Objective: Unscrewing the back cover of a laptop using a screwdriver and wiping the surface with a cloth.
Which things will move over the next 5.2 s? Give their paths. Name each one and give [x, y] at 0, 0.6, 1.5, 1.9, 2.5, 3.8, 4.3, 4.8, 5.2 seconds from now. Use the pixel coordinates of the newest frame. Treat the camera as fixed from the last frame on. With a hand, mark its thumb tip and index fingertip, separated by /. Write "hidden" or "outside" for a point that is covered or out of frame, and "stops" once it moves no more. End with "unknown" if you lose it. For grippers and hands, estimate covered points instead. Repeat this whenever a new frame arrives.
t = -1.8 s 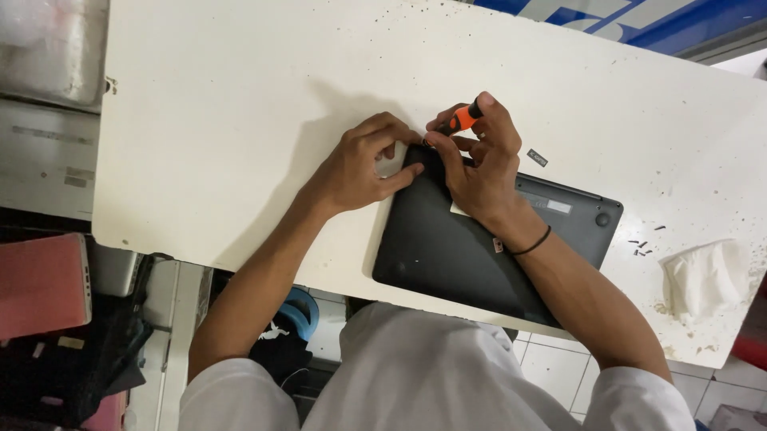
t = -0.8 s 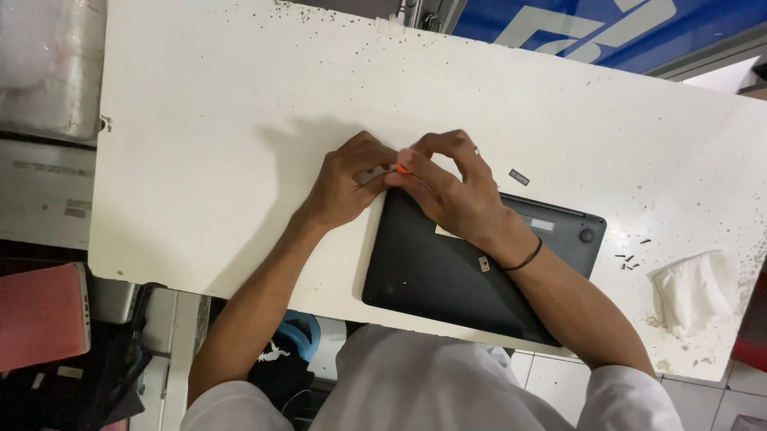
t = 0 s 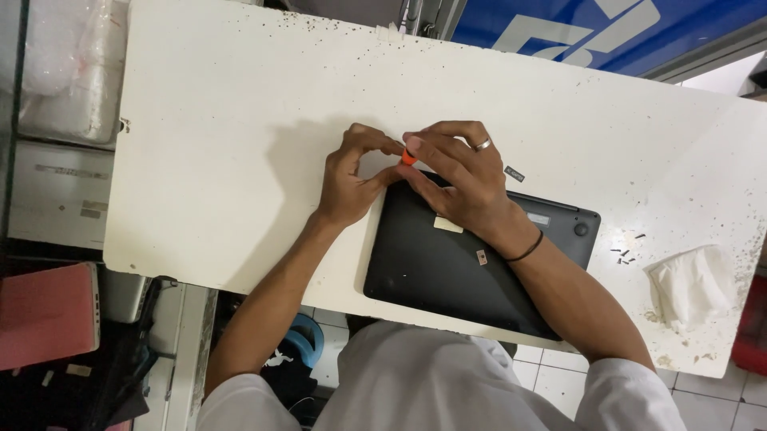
orange and black screwdriver: [409, 157] [404, 154] [400, 157] [400, 159] [391, 165] [399, 160] [403, 156] [405, 156] [403, 162]
left hand: [407, 168]/[399, 149] [409, 174]/[404, 140] [411, 178]/[404, 148] [402, 167]/[400, 145] [408, 174]/[399, 125] [398, 171]/[409, 155] [397, 169]/[407, 158] [398, 164]/[407, 153] [406, 167]/[392, 156]
right hand: [403, 161]/[405, 142] [399, 157]/[400, 140] [400, 157]/[393, 144] [397, 162]/[392, 144] [393, 164]/[388, 153] [396, 159]/[387, 140] [398, 158]/[391, 138] [392, 158]/[398, 137] [389, 164]/[397, 148]

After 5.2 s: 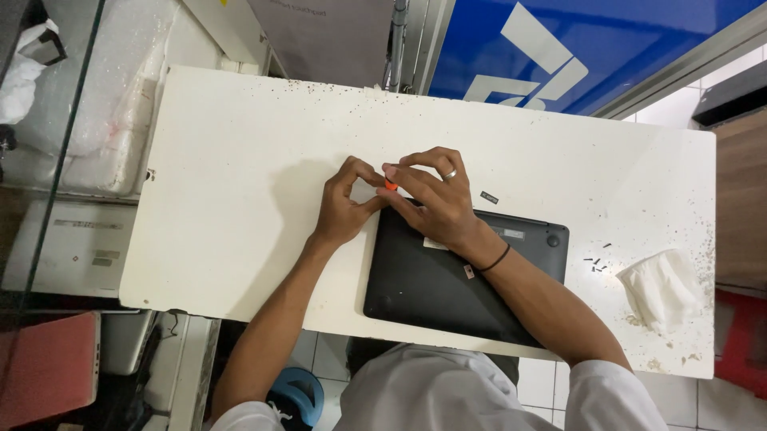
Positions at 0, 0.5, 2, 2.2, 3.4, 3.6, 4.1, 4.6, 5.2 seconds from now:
left hand: [394, 194]/[382, 185] [396, 198]/[386, 184] [396, 197]/[381, 186] [402, 203]/[396, 183] [391, 194]/[395, 177] [396, 198]/[388, 177] [392, 197]/[376, 158] [391, 200]/[384, 154] [397, 204]/[386, 156]

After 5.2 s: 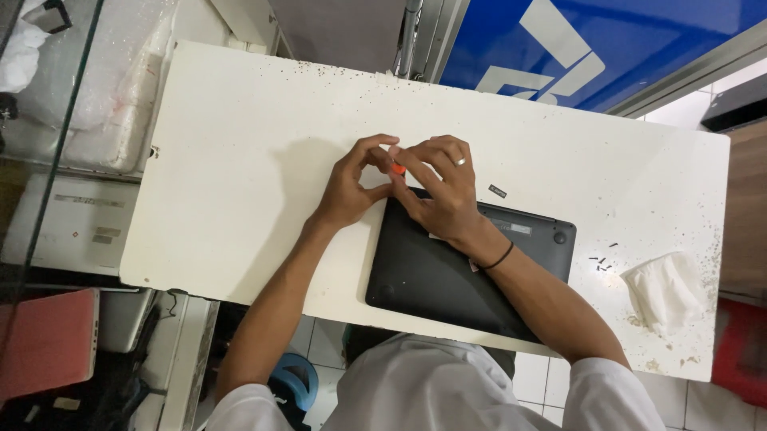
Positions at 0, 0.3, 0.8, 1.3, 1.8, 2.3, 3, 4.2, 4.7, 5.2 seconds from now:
orange and black screwdriver: [398, 169] [408, 163] [417, 160] [468, 140] [644, 246] [691, 285] [707, 296] [603, 237] [569, 297] [571, 225]
black laptop: [470, 262] [470, 262] [470, 262] [470, 262] [470, 262] [470, 262] [472, 254] [458, 225] stops
small black screw: hidden hidden [401, 183] [396, 179] [511, 243] [602, 267] [589, 261] stops
left hand: [405, 189]/[397, 139] [384, 181]/[397, 166] [399, 185]/[400, 183] [392, 176]/[395, 178] [519, 247]/[519, 246] [620, 268]/[614, 264] [552, 218]/[557, 214] [387, 298]/[377, 270] [398, 211]/[387, 188] [406, 264]/[386, 235]
right hand: [393, 169]/[390, 149] [406, 169]/[404, 136] [414, 163]/[424, 127] [468, 136]/[505, 97] [655, 247]/[705, 245] [680, 277]/[765, 299] [699, 288]/outside [602, 232]/[665, 231] [577, 295]/[623, 295] [573, 219]/[627, 217]

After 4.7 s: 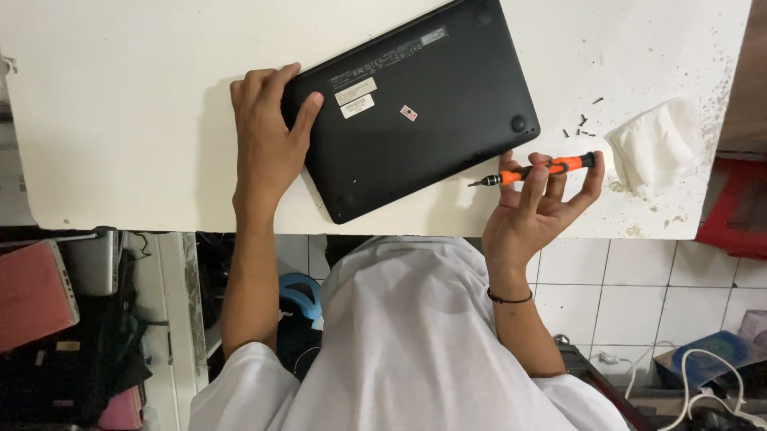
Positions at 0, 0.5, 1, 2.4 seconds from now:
orange and black screwdriver: [535, 171] [538, 81] hidden [514, 214]
black laptop: [405, 108] [413, 106] [414, 109] [410, 154]
left hand: [316, 94]/[300, 66] [338, 161]/[309, 128] [388, 207]/[353, 165] [498, 218]/[495, 196]
right hand: [542, 166]/[598, 158] [539, 70]/[609, 55] [523, 53]/[546, 74] [507, 212]/[551, 213]

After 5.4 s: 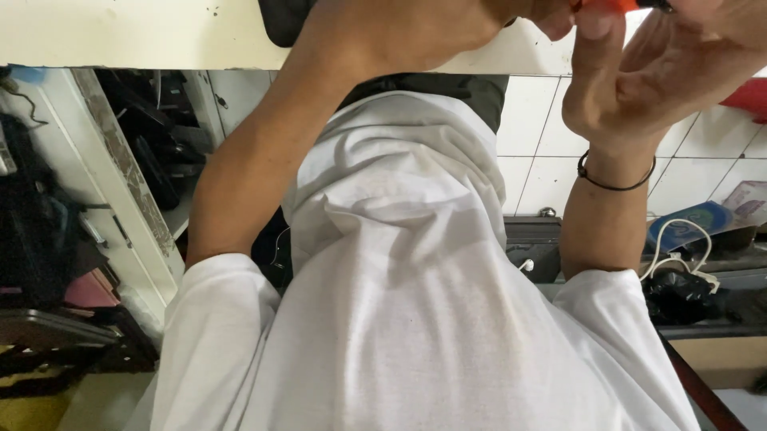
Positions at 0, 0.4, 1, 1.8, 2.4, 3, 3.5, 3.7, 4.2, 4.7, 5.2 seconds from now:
orange and black screwdriver: hidden [598, 7] [625, 13] outside outside outside outside outside outside outside [638, 0]

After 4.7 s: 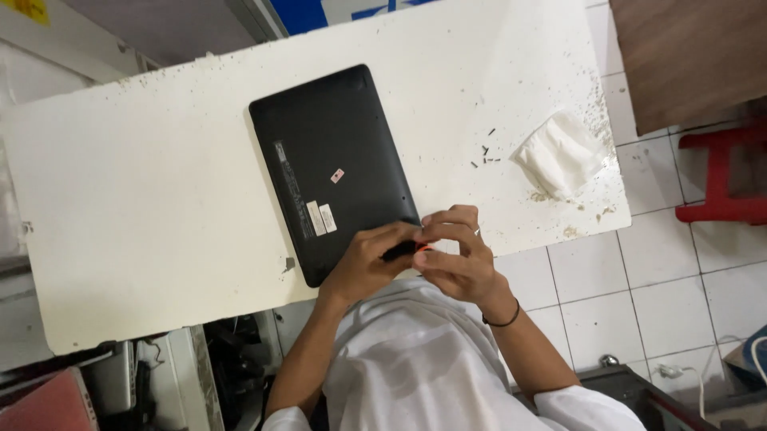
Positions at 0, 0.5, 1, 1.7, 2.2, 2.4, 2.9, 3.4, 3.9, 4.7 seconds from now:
orange and black screwdriver: [423, 249] [427, 257] [432, 266] [428, 239] [419, 250] stops
left hand: [426, 259]/[430, 238] [432, 252]/[437, 252] [424, 257]/[409, 265] [425, 244]/[427, 242] [439, 257]/[433, 248] [441, 252]/[433, 245] [426, 253]/[419, 247] [426, 258]/[422, 233] [431, 257]/[423, 225] [408, 258]/[421, 225]
right hand: [412, 262]/[413, 261] [426, 250]/[420, 245] [425, 266]/[412, 243] [413, 239]/[434, 240] [423, 254]/[442, 259] [446, 247]/[446, 252] [462, 246]/[452, 244] [441, 267]/[444, 267] [437, 260]/[435, 265] [416, 266]/[424, 249]

